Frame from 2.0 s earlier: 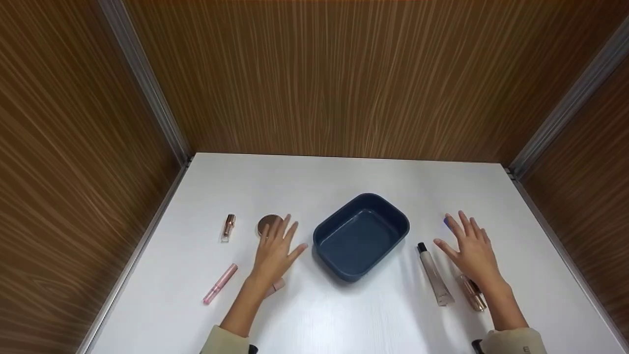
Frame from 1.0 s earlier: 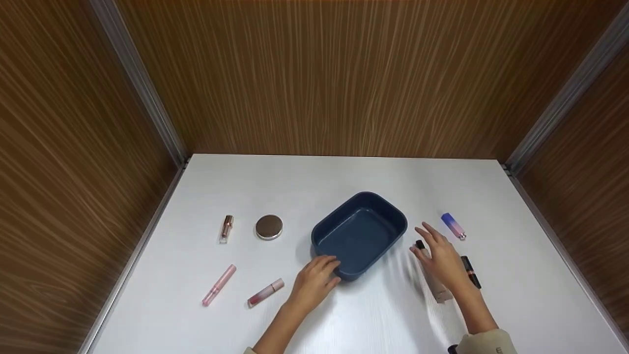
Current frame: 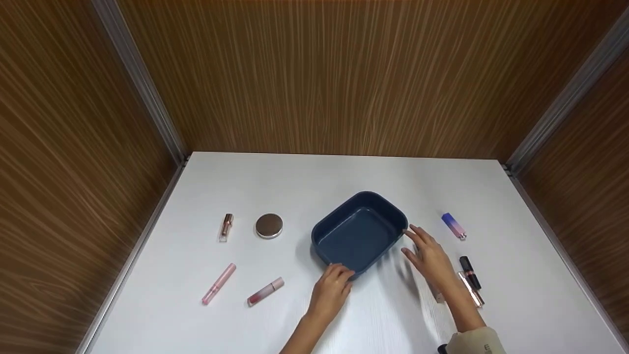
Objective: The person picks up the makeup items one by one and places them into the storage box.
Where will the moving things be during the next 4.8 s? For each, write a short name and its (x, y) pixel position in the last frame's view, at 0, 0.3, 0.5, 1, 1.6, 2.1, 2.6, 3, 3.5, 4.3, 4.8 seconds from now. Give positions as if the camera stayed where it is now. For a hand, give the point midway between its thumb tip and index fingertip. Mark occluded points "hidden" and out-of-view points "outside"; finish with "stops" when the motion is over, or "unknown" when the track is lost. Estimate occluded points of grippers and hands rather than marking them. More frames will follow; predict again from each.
left hand: (357, 275) (354, 274) (353, 274) (346, 271) (345, 270) (345, 272) (338, 258) (325, 248) (323, 248) (320, 243) (320, 243)
right hand: (409, 238) (405, 242) (404, 243) (402, 247) (399, 249) (399, 253) (399, 251) (409, 233) (413, 236) stops

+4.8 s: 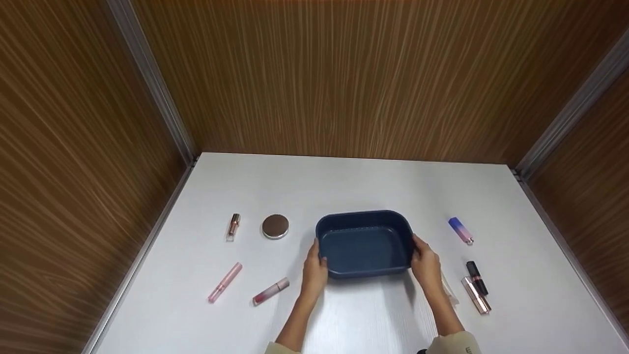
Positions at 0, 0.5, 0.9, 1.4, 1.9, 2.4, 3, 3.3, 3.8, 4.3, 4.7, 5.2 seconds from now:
left hand: (326, 245) (325, 245) (325, 245) (326, 244) (326, 244) (326, 244) (325, 243) (325, 242) (323, 242) (322, 242) (324, 240) (335, 232)

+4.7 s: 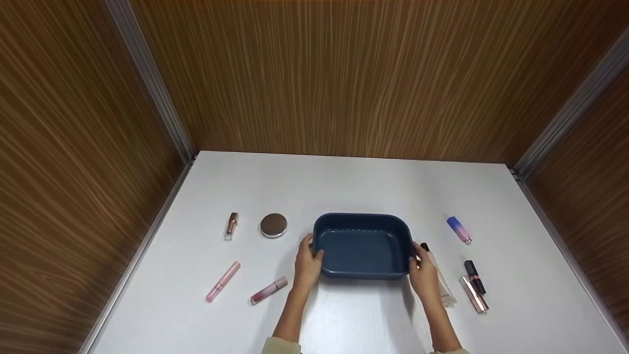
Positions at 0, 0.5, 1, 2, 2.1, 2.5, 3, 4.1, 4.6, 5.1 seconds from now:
left hand: (322, 239) (333, 231) stops
right hand: (418, 248) (418, 248) (418, 248) (419, 246) (421, 246) (430, 245) (441, 246) (446, 267) (445, 276) (446, 283)

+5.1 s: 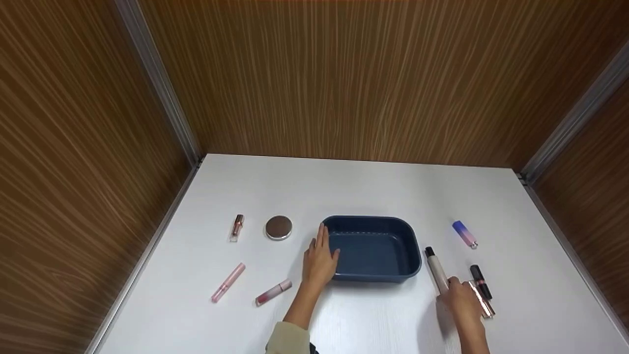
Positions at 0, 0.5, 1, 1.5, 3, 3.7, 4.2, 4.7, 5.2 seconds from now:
beige cosmetic tube with black cap: (442, 278) (442, 278) (443, 278) (441, 277) (446, 275) (451, 266) (450, 263) (446, 258) (438, 254)
right hand: (452, 288) (457, 288) (456, 289) (458, 286) (459, 286) (463, 278) (463, 274) (459, 270) (452, 265)

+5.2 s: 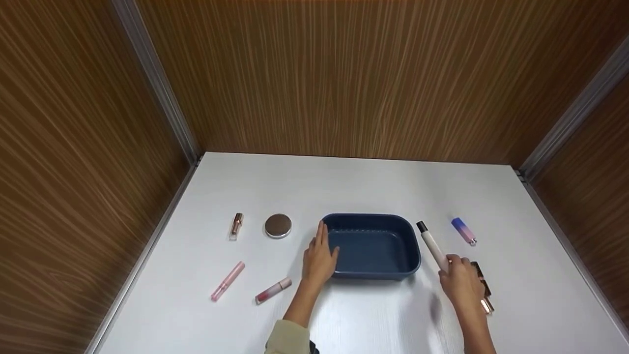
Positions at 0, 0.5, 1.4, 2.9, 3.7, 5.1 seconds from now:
beige cosmetic tube with black cap: (437, 252) (431, 253) (420, 251) (399, 251) (388, 250) (377, 252)
right hand: (451, 262) (446, 262) (436, 259) (417, 255) (406, 252) (398, 252)

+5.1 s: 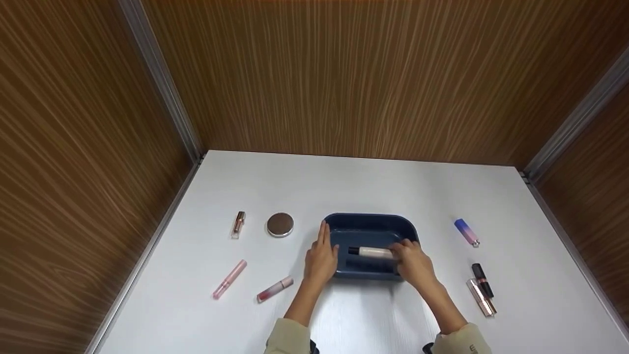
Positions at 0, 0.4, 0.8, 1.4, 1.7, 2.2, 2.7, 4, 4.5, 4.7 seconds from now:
right hand: (400, 253) (400, 255) (397, 253) (401, 248) (405, 246) (413, 246) (425, 246) (454, 256) (468, 258) (472, 259)

